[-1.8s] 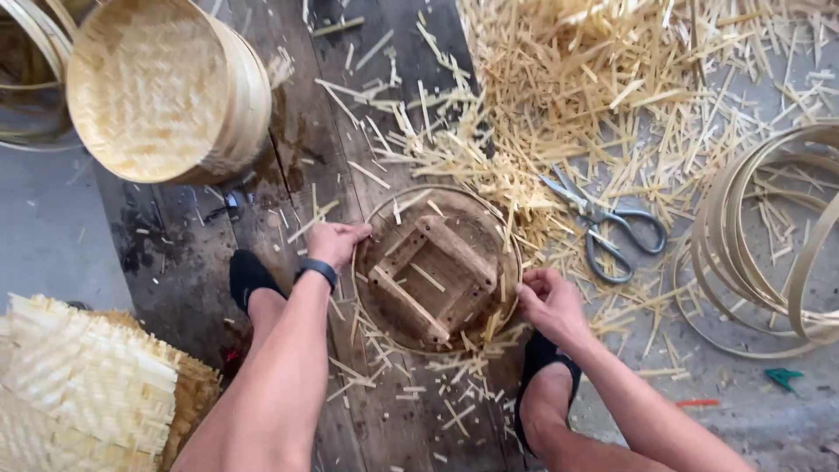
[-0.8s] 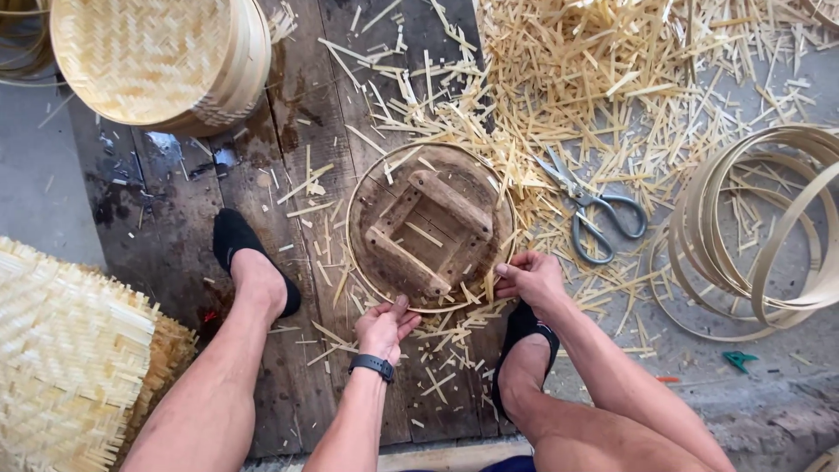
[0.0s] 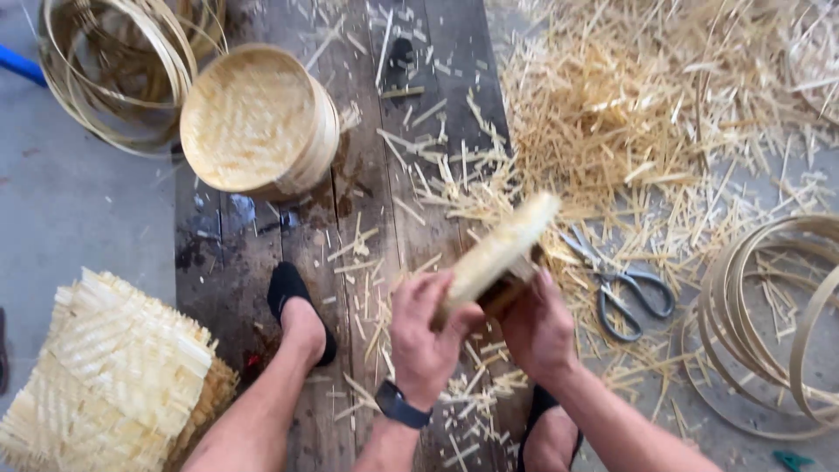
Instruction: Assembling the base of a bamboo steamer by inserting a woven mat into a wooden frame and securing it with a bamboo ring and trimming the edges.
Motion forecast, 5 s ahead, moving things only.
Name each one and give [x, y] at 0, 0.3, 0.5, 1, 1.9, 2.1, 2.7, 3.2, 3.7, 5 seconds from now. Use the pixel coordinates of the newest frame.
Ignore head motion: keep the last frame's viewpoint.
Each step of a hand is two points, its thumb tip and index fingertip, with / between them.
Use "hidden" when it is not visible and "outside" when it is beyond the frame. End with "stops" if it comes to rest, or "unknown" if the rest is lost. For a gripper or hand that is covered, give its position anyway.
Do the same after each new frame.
round wooden mold: [505, 282] [544, 326] [515, 304] [488, 294] [443, 276] [443, 276] [443, 276] [443, 276] hidden hidden
round woven bamboo tray: [496, 258] [450, 244] [374, 222] [427, 272] [231, 114] [231, 115] [253, 113] stops
square woven bamboo mat: [107, 380] [107, 380] [107, 380] [107, 380] [107, 380] [107, 380] [107, 380] [88, 356] [374, 248] [446, 274]
left hand: [472, 310]/[446, 273] [411, 265]/[394, 238] [279, 210]/[292, 254] [401, 236]/[376, 219] [265, 184]/[272, 163] [263, 183]/[274, 163] [307, 270]/[293, 254] [296, 311]/[291, 294] [343, 370]/[347, 358] [342, 295]/[309, 266]
right hand: [545, 270]/[496, 259] [629, 315]/[587, 291] [569, 305]/[536, 298] [527, 354]/[531, 363] [529, 355]/[528, 348] [527, 352]/[528, 346] [531, 345]/[539, 349] [526, 341]/[535, 345] [558, 315]/[547, 324] [460, 316]/[459, 271]

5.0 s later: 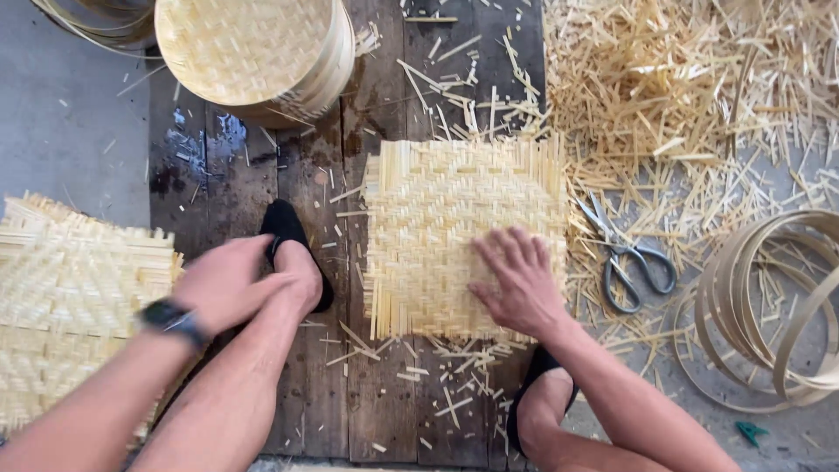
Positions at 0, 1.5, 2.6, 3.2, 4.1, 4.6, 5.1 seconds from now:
square woven bamboo mat: [465, 239] [456, 241] [450, 282] stops
bamboo ring: [810, 328] outside [558, 164] [488, 190] [518, 420] [498, 350] [471, 266]
left hand: [352, 247]/[314, 211] [382, 256]/[371, 241] [391, 184]/[419, 189] [345, 191]/[371, 185] [391, 330]/[416, 389] [340, 285]/[393, 322] [304, 208]/[317, 245]
right hand: [472, 284]/[479, 237] [817, 367]/outside [741, 193]/[705, 158] [502, 322]/[521, 289] [418, 372]/[449, 357] [549, 216]/[525, 205] [618, 199]/[593, 174]

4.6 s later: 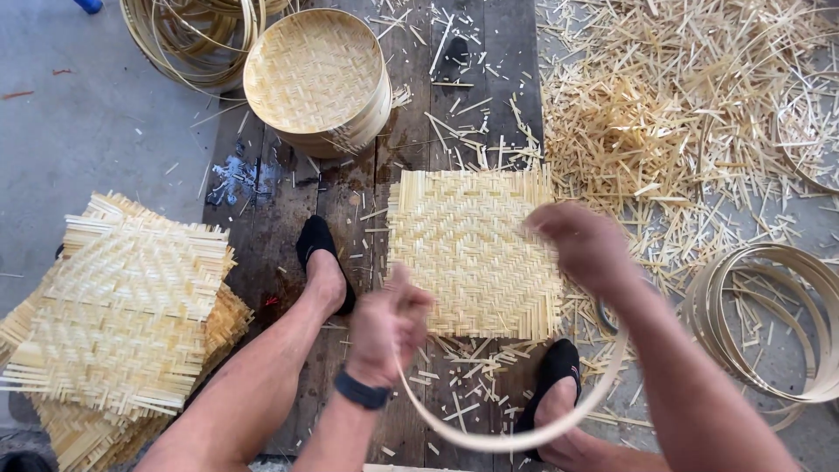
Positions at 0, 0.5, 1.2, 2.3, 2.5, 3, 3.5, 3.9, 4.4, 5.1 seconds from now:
square woven bamboo mat: [475, 253] [475, 253] [475, 253] [475, 253] [475, 253] [475, 253] [475, 253] [475, 253] [475, 253] [473, 181]
bamboo ring: [509, 341] [487, 266] [486, 258] [486, 224] [482, 228] [467, 240] [471, 254] [472, 265] [474, 264] [464, 258]
left hand: [382, 270]/[422, 306] [356, 208]/[364, 238] [374, 217]/[378, 241] [369, 218]/[387, 240] [377, 223]/[389, 234] [392, 249]/[385, 243] [395, 248]/[389, 247] [399, 260]/[393, 256] [403, 246]/[393, 234] [464, 181]/[466, 180]
right hand: [551, 226]/[532, 219] [604, 211]/[585, 192] [596, 199]/[582, 195] [593, 214]/[573, 232] [574, 221]/[576, 209] [541, 241]/[547, 228] [545, 250]/[553, 244] [545, 261]/[555, 255] [536, 250]/[550, 236] [464, 201]/[470, 172]

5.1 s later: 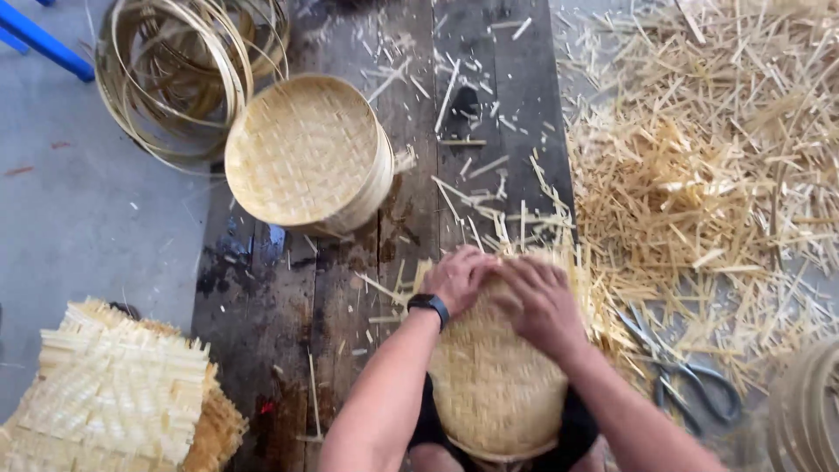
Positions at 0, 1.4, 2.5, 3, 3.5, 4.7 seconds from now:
round wooden mold: hidden hidden hidden [546, 361] [519, 376] [517, 372]
square woven bamboo mat: [498, 354] [498, 352] [504, 374] [558, 400] [532, 400] [532, 388]
bamboo ring: [499, 361] [505, 353] [503, 356] [546, 363] [519, 376] [517, 372]
left hand: [493, 267]/[496, 260] [448, 265]/[445, 297] [400, 311]/[418, 322] [411, 317]/[393, 296] [517, 380]/[450, 366] [575, 381]/[524, 316]
right hand: [494, 299]/[499, 265] [569, 272]/[563, 306] [597, 321]/[579, 337] [674, 331]/[636, 350] [530, 375]/[541, 320] [675, 408]/[705, 397]

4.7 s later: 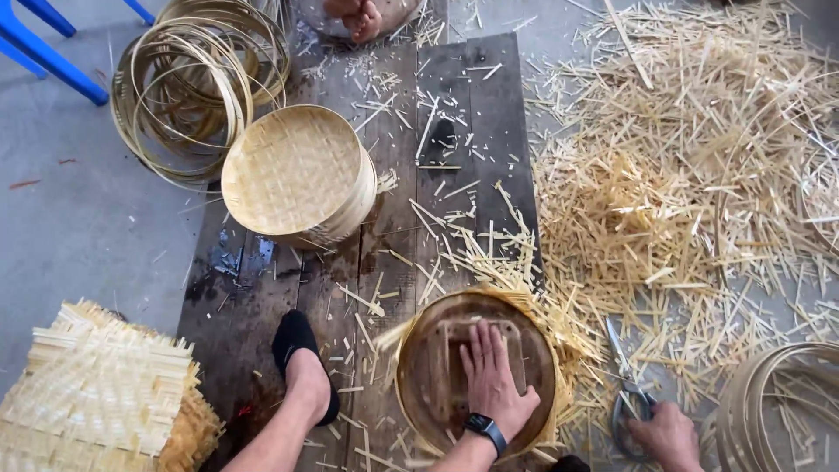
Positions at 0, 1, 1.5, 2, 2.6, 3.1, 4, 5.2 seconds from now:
round wooden mold: [477, 375] [485, 360] [492, 366] [488, 365] [480, 368] [481, 368] [485, 373] [483, 360]
square woven bamboo mat: [477, 375] [485, 360] [492, 366] [488, 365] [480, 368] [481, 368] [485, 373] [483, 360]
bamboo ring: [477, 375] [485, 360] [492, 366] [488, 365] [480, 368] [481, 368] [485, 373] [483, 360]
metal scissors: [629, 389] [611, 376] [619, 365] [596, 350] [576, 345] [581, 346] [575, 341] [603, 357]
left hand: [530, 384]/[485, 322] [534, 391]/[508, 321] [530, 407]/[534, 332] [508, 413]/[535, 350] [540, 389]/[493, 343] [532, 410]/[501, 346] [504, 444]/[510, 375] [514, 407]/[500, 333]
right hand: [631, 420]/[657, 410] [618, 399]/[630, 389] [619, 385]/[628, 375] [585, 367]/[606, 353] [587, 366]/[602, 347] [597, 374]/[607, 360] [590, 362]/[603, 347] [603, 383]/[622, 367]

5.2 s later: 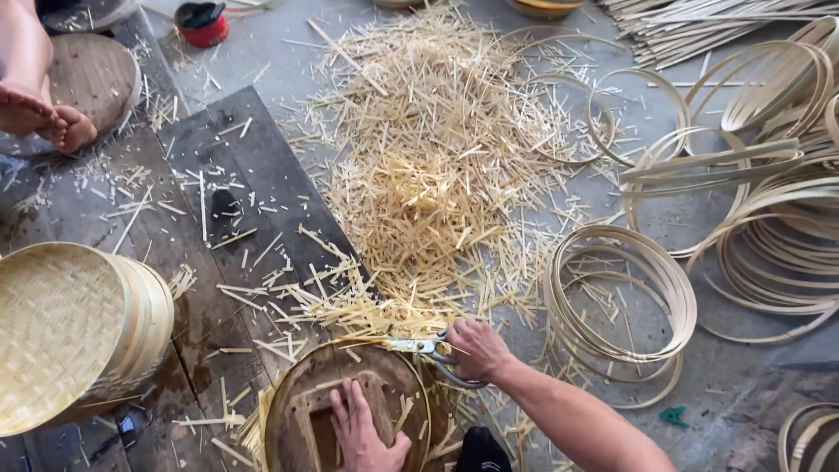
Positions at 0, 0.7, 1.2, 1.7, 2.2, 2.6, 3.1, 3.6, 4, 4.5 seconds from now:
round wooden mold: [347, 417] [350, 413] [347, 418] [348, 422] [351, 425] [348, 433] [346, 432] [347, 431] [352, 429] [367, 429]
square woven bamboo mat: [347, 417] [350, 413] [347, 418] [348, 422] [351, 425] [348, 433] [346, 432] [347, 431] [352, 429] [367, 429]
bamboo ring: [347, 417] [350, 413] [347, 418] [348, 422] [351, 425] [348, 433] [346, 432] [347, 431] [352, 429] [367, 429]
metal scissors: [433, 347] [411, 351] [403, 350] [406, 356] [415, 357] [407, 358] [395, 354] [390, 346] [457, 316] [460, 326]
left hand: [398, 438]/[349, 381] [406, 440]/[365, 389] [384, 437]/[373, 404] [404, 424]/[339, 408] [404, 448]/[350, 401] [397, 466]/[357, 405] outside/[362, 410] outside/[368, 417] outside/[359, 441] [327, 356]/[320, 355]
right hand: [454, 363]/[461, 340] [437, 354]/[439, 331] [434, 360]/[432, 336] [431, 373]/[433, 341] [444, 372]/[442, 346] [434, 369]/[433, 339] [413, 362]/[423, 333] [422, 356]/[423, 335] [469, 338]/[490, 327] [412, 369]/[414, 362]

